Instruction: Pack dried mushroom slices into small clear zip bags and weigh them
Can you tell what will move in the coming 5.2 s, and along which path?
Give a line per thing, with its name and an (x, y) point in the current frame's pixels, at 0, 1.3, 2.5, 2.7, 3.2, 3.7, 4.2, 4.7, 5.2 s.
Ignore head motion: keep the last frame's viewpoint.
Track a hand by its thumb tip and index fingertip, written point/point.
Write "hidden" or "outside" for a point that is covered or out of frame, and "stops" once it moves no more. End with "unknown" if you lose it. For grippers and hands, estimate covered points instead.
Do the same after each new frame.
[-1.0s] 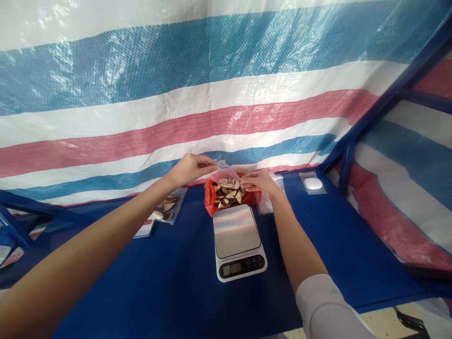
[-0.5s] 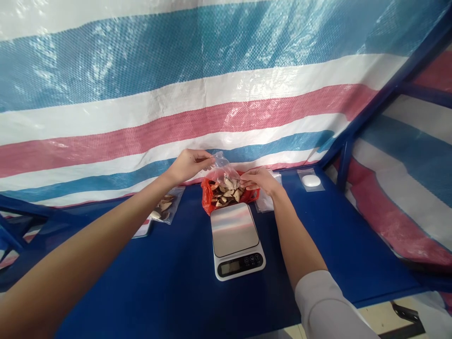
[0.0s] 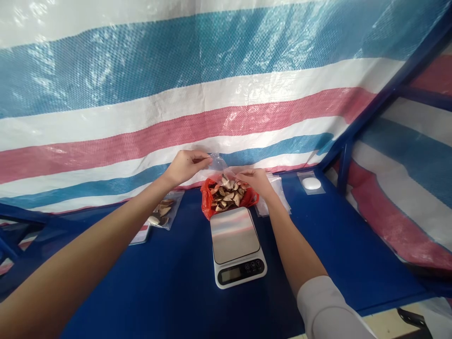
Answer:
clear zip bag: (222, 169) (220, 172) (218, 194) (221, 200) (226, 201) (229, 202) (235, 204) (253, 200) (257, 205)
left hand: (216, 161)/(212, 162) (212, 164)/(209, 168) (207, 193)/(204, 186) (215, 197)/(210, 188) (217, 198)/(214, 194) (222, 215)/(215, 201) (237, 208)/(233, 208) (252, 205)/(246, 202) (254, 204)/(248, 200)
right hand: (236, 175)/(235, 179) (234, 177)/(233, 180) (240, 188)/(238, 188) (238, 193)/(238, 193) (240, 202)/(239, 193) (245, 201)/(243, 196) (245, 202)/(241, 195) (263, 197)/(260, 189) (267, 199)/(264, 195)

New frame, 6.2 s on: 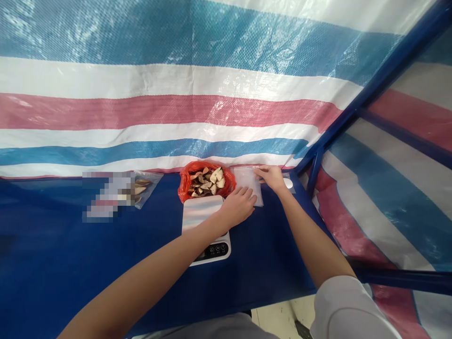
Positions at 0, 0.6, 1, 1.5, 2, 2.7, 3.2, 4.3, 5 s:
left hand: (253, 207)/(253, 199) (250, 202)/(249, 201) (247, 203)/(248, 201) (247, 203)/(249, 198) (252, 210)/(249, 198) (245, 209)/(243, 203) (178, 211)/(181, 200) unknown
right hand: (251, 170)/(254, 172) (252, 181)/(249, 175) (246, 182)/(242, 179) (244, 184)/(239, 182) (244, 185)/(237, 181) (252, 193)/(246, 189) (236, 208)/(233, 200) (233, 211)/(230, 198) (239, 204)/(236, 196)

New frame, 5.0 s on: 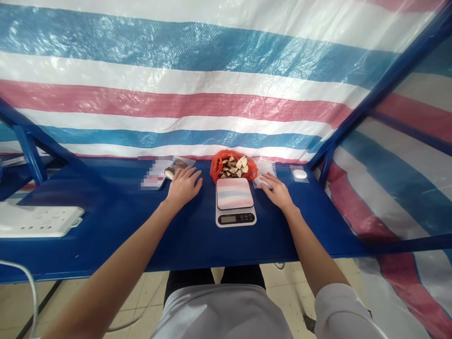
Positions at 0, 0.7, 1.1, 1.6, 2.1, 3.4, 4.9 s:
clear zip bag with mushroom slices: (178, 167) (183, 164) (183, 165) (191, 164) (221, 173) (216, 177) (216, 177)
left hand: (200, 179)/(201, 173) (190, 173)/(194, 168) (186, 173)/(194, 168) (192, 167)/(198, 164) (216, 175)/(215, 167) (226, 163)/(223, 172) (226, 165)/(220, 172)
right hand: (262, 184)/(258, 179) (256, 183)/(252, 179) (256, 183)/(252, 179) (262, 180)/(258, 176) (239, 171)/(236, 160) (226, 172)/(223, 173) (227, 168)/(226, 172)

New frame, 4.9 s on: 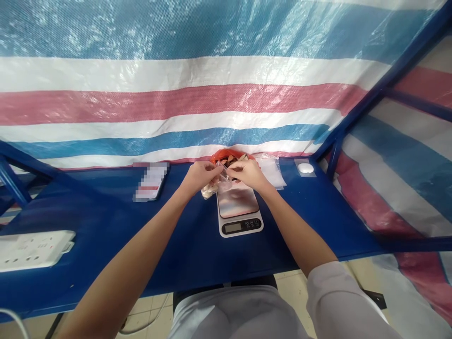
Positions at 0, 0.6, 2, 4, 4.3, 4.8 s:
clear zip bag with mushroom slices: (215, 182) (215, 179) (240, 151) (236, 159) (234, 158) (225, 159)
left hand: (224, 168)/(218, 176) (217, 174)/(213, 168) (230, 155)/(232, 153) unknown
right hand: (227, 171)/(226, 175) (228, 169)/(225, 170) (248, 143)/(246, 146) (247, 149)/(246, 153) (242, 148)/(241, 154) (236, 149)/(234, 152)

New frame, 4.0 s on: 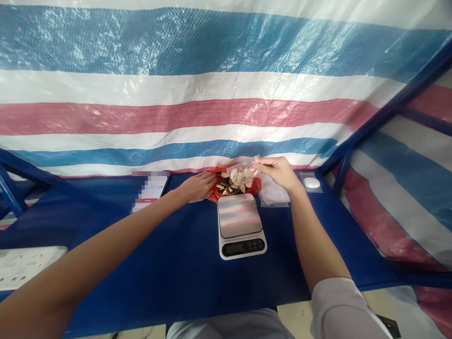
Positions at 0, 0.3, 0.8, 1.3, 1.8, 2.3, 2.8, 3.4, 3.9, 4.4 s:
clear zip bag with mushroom slices: (241, 175) (239, 174) (230, 176) (214, 165) (216, 165) (213, 167) (215, 165) (216, 164) (218, 162) (220, 163)
right hand: (253, 166)/(251, 168) (248, 166)/(247, 170) (242, 166)/(239, 168) (236, 159)/(235, 157) (230, 168)/(228, 170) (227, 173)/(227, 179) (230, 173)/(227, 177) (231, 168)/(228, 170) (234, 167)/(231, 170) (236, 169)/(235, 177)

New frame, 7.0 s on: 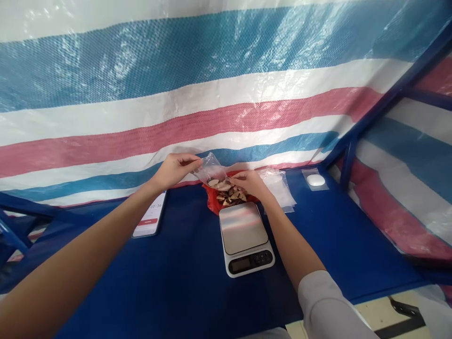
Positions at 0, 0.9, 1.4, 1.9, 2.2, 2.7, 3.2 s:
clear zip bag with mushroom slices: (211, 171) (215, 173) (208, 174) (214, 186) (212, 180) (212, 178) (211, 172)
left hand: (207, 163)/(204, 165) (208, 167)/(206, 169) (200, 167)/(197, 170) (205, 179)/(202, 183) (201, 172)/(199, 175) (202, 172)/(200, 175) (199, 166)/(198, 171)
right hand: (229, 180)/(228, 184) (233, 179)/(233, 184) (227, 182)/(227, 186) (229, 189)/(231, 195) (229, 180)/(229, 183) (231, 182)/(230, 185) (229, 176)/(228, 178)

